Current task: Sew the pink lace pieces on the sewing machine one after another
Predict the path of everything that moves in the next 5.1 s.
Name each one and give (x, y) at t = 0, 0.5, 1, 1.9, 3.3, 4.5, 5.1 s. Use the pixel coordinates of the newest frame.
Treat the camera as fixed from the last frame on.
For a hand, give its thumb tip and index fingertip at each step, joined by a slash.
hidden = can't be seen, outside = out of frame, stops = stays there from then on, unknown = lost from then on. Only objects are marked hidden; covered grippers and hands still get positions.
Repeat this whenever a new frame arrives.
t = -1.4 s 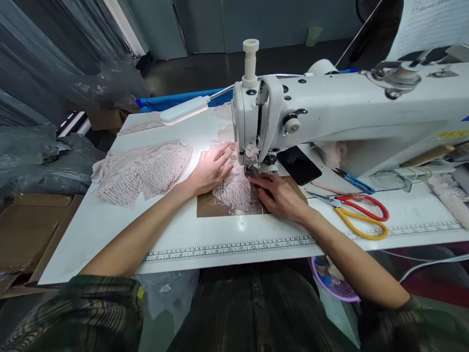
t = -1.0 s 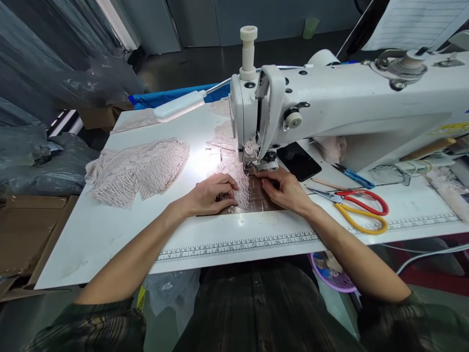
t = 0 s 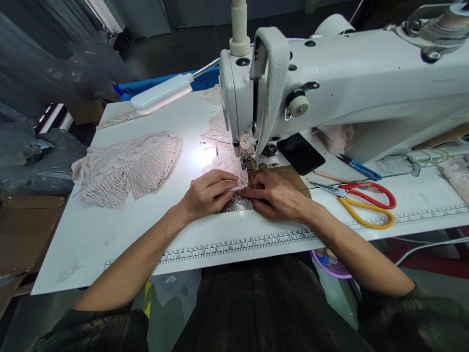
pink lace piece: (231, 176) (231, 172) (231, 171) (227, 164) (228, 165) (226, 161) (224, 157)
left hand: (234, 190)/(238, 189) (240, 197)/(244, 198) (242, 198)/(244, 198) (240, 188)/(243, 188) (241, 190)/(243, 191) (238, 189)/(243, 182) (240, 188)/(244, 176)
right hand: (254, 200)/(240, 197) (260, 194)/(250, 199) (259, 190)/(243, 189) (252, 183)/(243, 175) (258, 185)/(243, 180) (256, 184)/(242, 174) (254, 182)/(241, 175)

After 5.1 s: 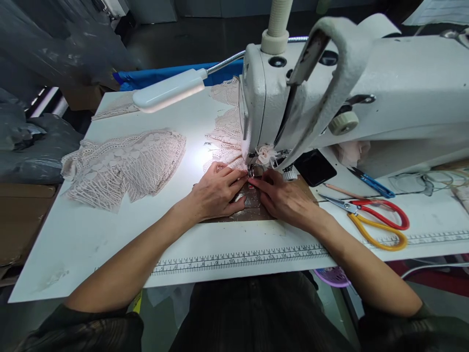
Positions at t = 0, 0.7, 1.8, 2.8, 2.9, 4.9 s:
pink lace piece: (230, 161) (228, 156) (233, 144) (223, 153) stops
pink lace piece: hidden hidden hidden (122, 173) (118, 174) (263, 208)
left hand: (245, 196)/(250, 184) (249, 195)/(247, 178) (231, 139)/(233, 124) (146, 162)/(150, 172) (157, 166)/(159, 176) (226, 195)/(223, 182)
right hand: (261, 191)/(247, 182) (269, 171)/(267, 181) (266, 186)/(260, 173) (265, 191)/(258, 175) (265, 191)/(258, 175) (278, 184)/(285, 195)

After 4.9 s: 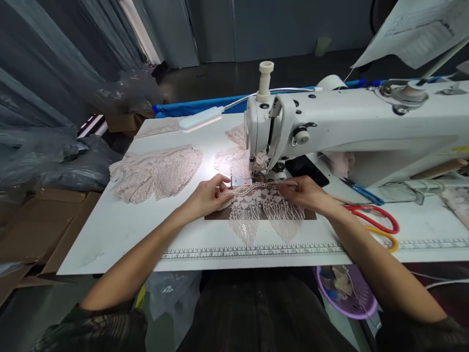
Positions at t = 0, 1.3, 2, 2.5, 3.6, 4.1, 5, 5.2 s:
pink lace piece: (264, 207) (236, 213) (232, 211) (232, 211) (235, 211) (237, 214) (241, 204) (242, 204)
left hand: (233, 195)/(231, 185) (235, 202)/(226, 181) (233, 202)/(224, 183) (234, 203)/(224, 183) (234, 193)/(234, 186) (245, 205)/(248, 195) (249, 194)/(253, 184) (250, 195)/(253, 184)
right hand: (276, 187)/(283, 198) (259, 205)/(246, 196) (259, 203)/(245, 194) (261, 208)/(245, 201) (261, 213)/(246, 210) (261, 213)/(246, 208) (263, 204)/(251, 198) (262, 204)/(250, 198)

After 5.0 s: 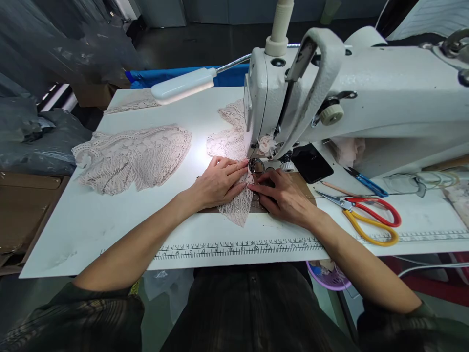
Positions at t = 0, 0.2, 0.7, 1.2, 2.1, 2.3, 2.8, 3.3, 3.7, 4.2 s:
pink lace piece: (236, 197) (237, 197) (238, 197) (238, 196) (241, 190) (242, 190) (235, 181) (242, 182) (241, 175) (238, 173)
left hand: (245, 185)/(250, 174) (247, 186)/(250, 174) (247, 187)/(250, 174) (247, 185)/(251, 173) (247, 185)/(252, 179) (247, 182)/(251, 174) (243, 159)/(235, 149) (245, 188)/(244, 185) (244, 197)/(239, 200) (250, 200)/(245, 188)
right hand: (262, 196)/(248, 190) (260, 196)/(247, 189) (260, 194)/(247, 190) (260, 197)/(245, 189) (261, 190)/(249, 179) (260, 188)/(250, 177) (260, 189)/(251, 179) (261, 192)/(254, 176) (267, 185)/(260, 173) (250, 194)/(248, 192)

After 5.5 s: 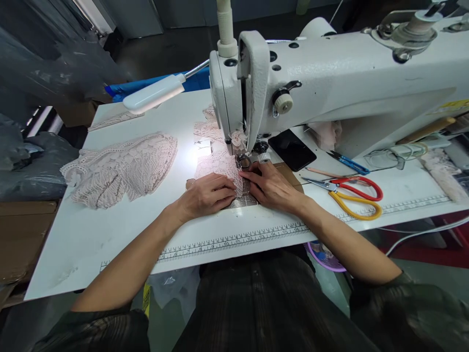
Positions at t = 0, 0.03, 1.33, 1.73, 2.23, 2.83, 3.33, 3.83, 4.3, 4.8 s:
pink lace piece: (221, 170) (222, 170) (216, 162) (213, 159) (212, 156) (211, 151) (210, 150) (209, 148) (208, 135) (206, 133)
left hand: (234, 196)/(236, 198) (234, 196)/(236, 198) (235, 200)/(236, 193) (237, 195)/(235, 188) (237, 188)/(236, 179) (237, 187)/(235, 172) (238, 185)/(235, 169) (234, 180)/(235, 168) (225, 158)/(228, 156) unknown
right hand: (250, 185)/(238, 177) (251, 185)/(238, 177) (249, 185)/(239, 177) (248, 183)/(237, 174) (248, 183)/(238, 174) (249, 180)/(239, 172) (250, 167)/(250, 169) (252, 175)/(248, 163) stops

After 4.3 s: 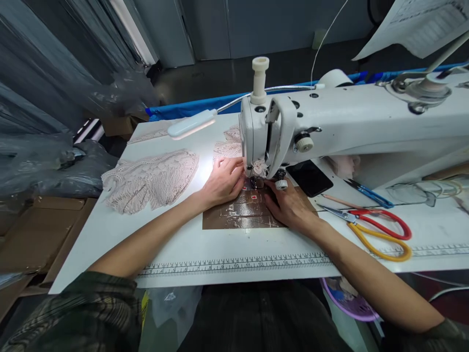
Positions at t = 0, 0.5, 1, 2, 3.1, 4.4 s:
pink lace piece: hidden hidden hidden (155, 182) (254, 283) (235, 221)
right hand: (266, 196)/(262, 184) (266, 195)/(261, 184) (266, 196)/(263, 186) (267, 197)/(265, 187) (277, 284)/(279, 277) (256, 208)/(246, 203)

